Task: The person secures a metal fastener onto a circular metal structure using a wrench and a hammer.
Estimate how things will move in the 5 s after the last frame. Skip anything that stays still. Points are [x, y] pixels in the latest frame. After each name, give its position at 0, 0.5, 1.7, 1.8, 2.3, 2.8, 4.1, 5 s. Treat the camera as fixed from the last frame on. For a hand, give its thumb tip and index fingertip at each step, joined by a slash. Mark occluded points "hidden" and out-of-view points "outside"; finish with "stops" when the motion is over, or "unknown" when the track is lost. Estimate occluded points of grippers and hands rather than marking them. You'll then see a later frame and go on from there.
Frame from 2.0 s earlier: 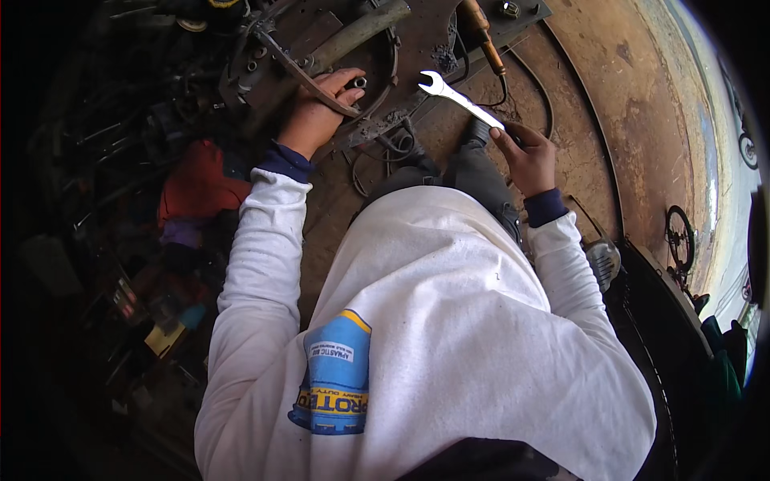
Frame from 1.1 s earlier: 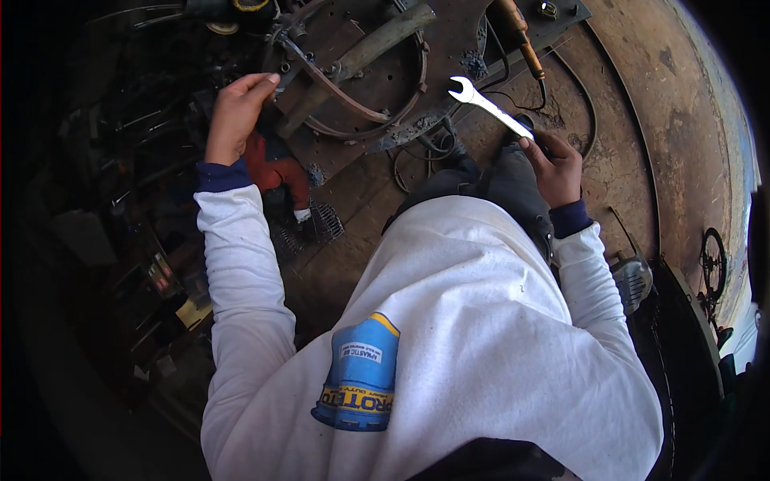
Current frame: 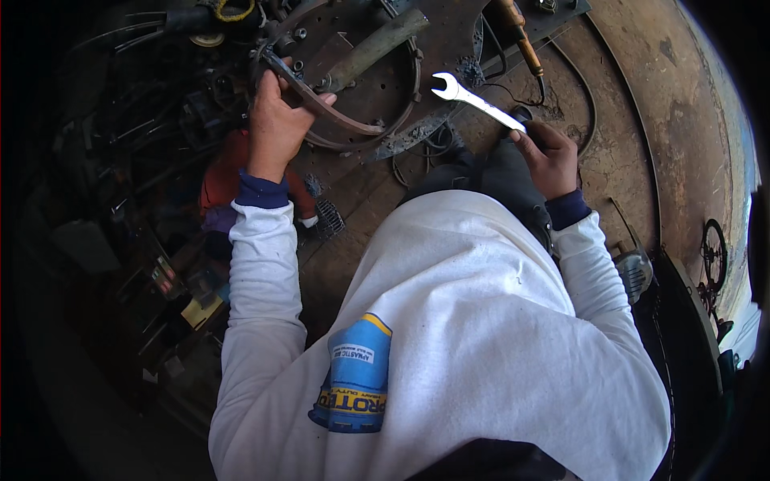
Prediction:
round metal bushing: [286, 64] [287, 61] [278, 139] [288, 144] [354, 111] stops
left hand: [326, 96]/[292, 60] [329, 88]/[292, 56] [288, 142]/[246, 124] [300, 148]/[268, 131] [336, 98]/[328, 103] [323, 86]/[327, 93] [327, 84]/[330, 92] [268, 145]/[268, 140]

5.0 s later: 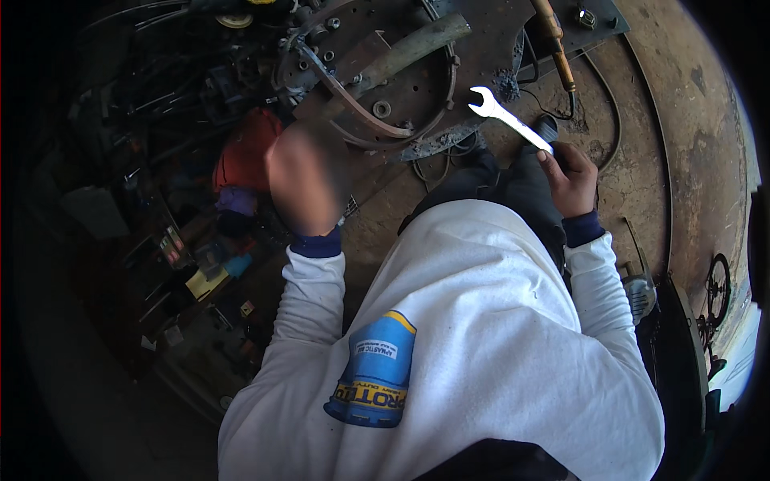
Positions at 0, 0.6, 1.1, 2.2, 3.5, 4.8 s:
silver open-end wrench: [514, 121] [524, 118] [529, 119] [549, 126] [574, 83] [524, 29]
left hand: [291, 137]/[291, 132] [308, 58]/[303, 46] [310, 50]/[304, 41] [304, 69]/[302, 65] [252, 83]/[258, 71] [469, 146]/[460, 118]
right hand: [538, 153]/[549, 146] [544, 153]/[554, 148] [544, 155]/[553, 151] [554, 159]/[560, 159] [563, 127]/[558, 120] [506, 67]/[507, 84]

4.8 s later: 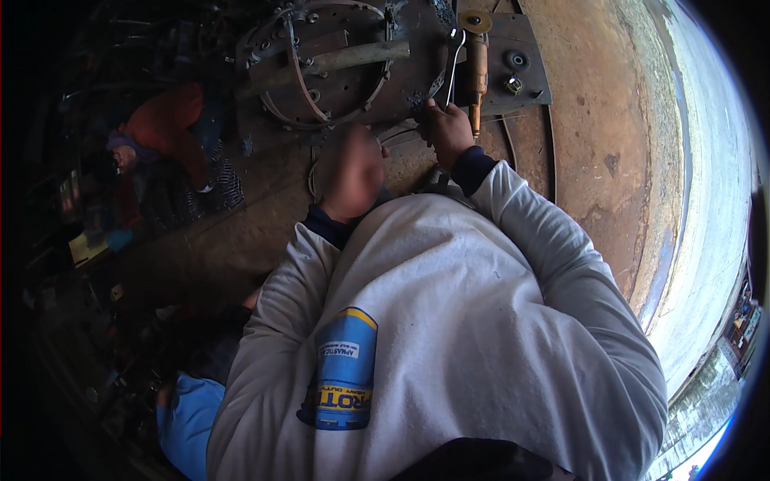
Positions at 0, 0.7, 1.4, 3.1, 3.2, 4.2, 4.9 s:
silver open-end wrench: [454, 72] [452, 71] [431, 150] [424, 129] [422, 129] [422, 129] [440, 76]
left hand: [370, 149]/[371, 127] [360, 143]/[367, 121] [306, 145]/[325, 134] [311, 144]/[315, 132] [311, 144]/[315, 133] [376, 136]/[364, 134] [378, 127]/[367, 136]
right hand: [425, 96]/[421, 111] [429, 95]/[421, 110] [453, 178]/[460, 177] [446, 143]/[451, 137] [446, 142]/[451, 136] [449, 141]/[455, 136] [424, 106]/[427, 127]

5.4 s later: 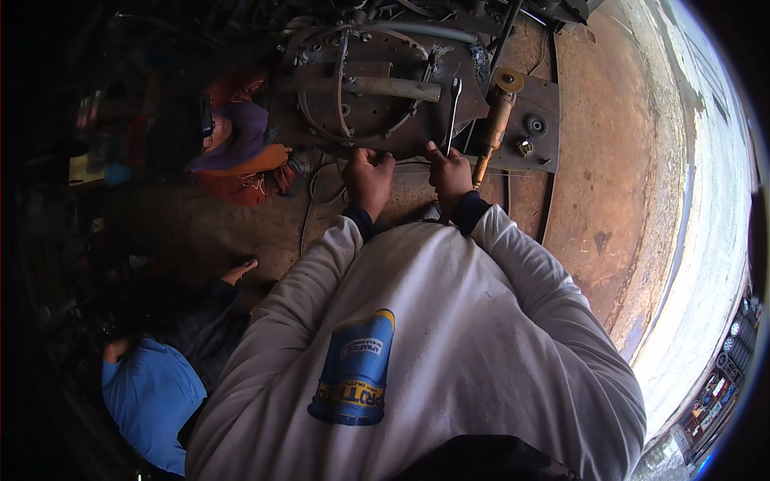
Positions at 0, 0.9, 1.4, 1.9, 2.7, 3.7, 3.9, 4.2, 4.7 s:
silver open-end wrench: [452, 118] [489, 150] [497, 172] [491, 194] [496, 205] stops
left hand: [391, 156]/[376, 160] [344, 90]/[342, 85] [363, 85]/[361, 89] [358, 80]/[356, 86] stops
right hand: [428, 142]/[428, 161] [466, 167]/[456, 181] [469, 189]/[459, 205] [468, 205]/[459, 215] [471, 215]/[460, 231] stops

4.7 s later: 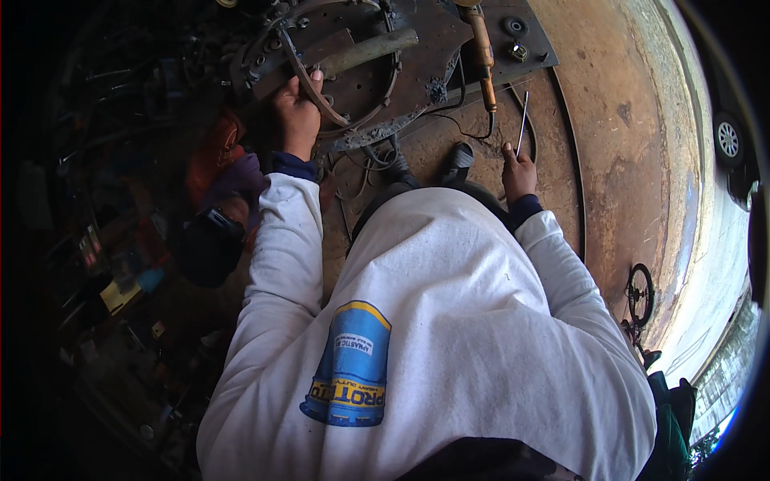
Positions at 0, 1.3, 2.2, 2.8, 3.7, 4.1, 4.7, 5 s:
silver open-end wrench: [522, 125] [522, 123] [426, 79] [367, 43] [370, 51] [370, 59] [362, 82] [371, 90]
left hand: [321, 71]/[320, 77] [322, 65]/[318, 72] [311, 88]/[301, 84] [307, 74]/[296, 54] [314, 74]/[307, 58] stops
right hand: [505, 144]/[502, 159] [507, 144]/[505, 164] [466, 103]/[470, 94] [413, 32]/[424, 27] [404, 46]/[412, 37] [403, 67]/[413, 56] [385, 109]/[394, 100] [404, 121]/[409, 104]

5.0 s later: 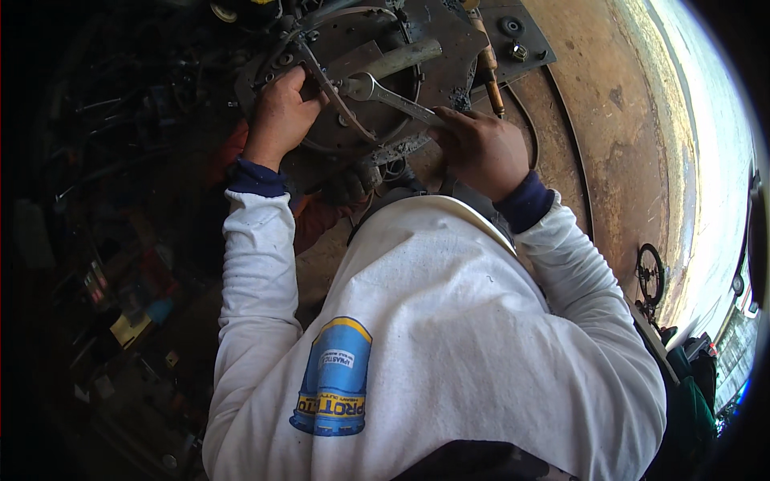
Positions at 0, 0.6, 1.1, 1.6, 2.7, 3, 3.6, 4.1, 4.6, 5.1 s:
silver open-end wrench: [398, 102] [385, 53] [386, 68] [413, 76] [381, 102] [408, 89] [391, 50] [384, 92] [403, 70] [382, 48]
right hand: [435, 133]/[437, 115] [424, 44]/[417, 31] [420, 73]/[421, 61] [453, 103]/[449, 81] [415, 131]/[415, 108] [452, 110]/[449, 87] [430, 43]/[423, 30] [418, 120]/[418, 98] [447, 84]/[444, 63] [425, 36]/[413, 22]

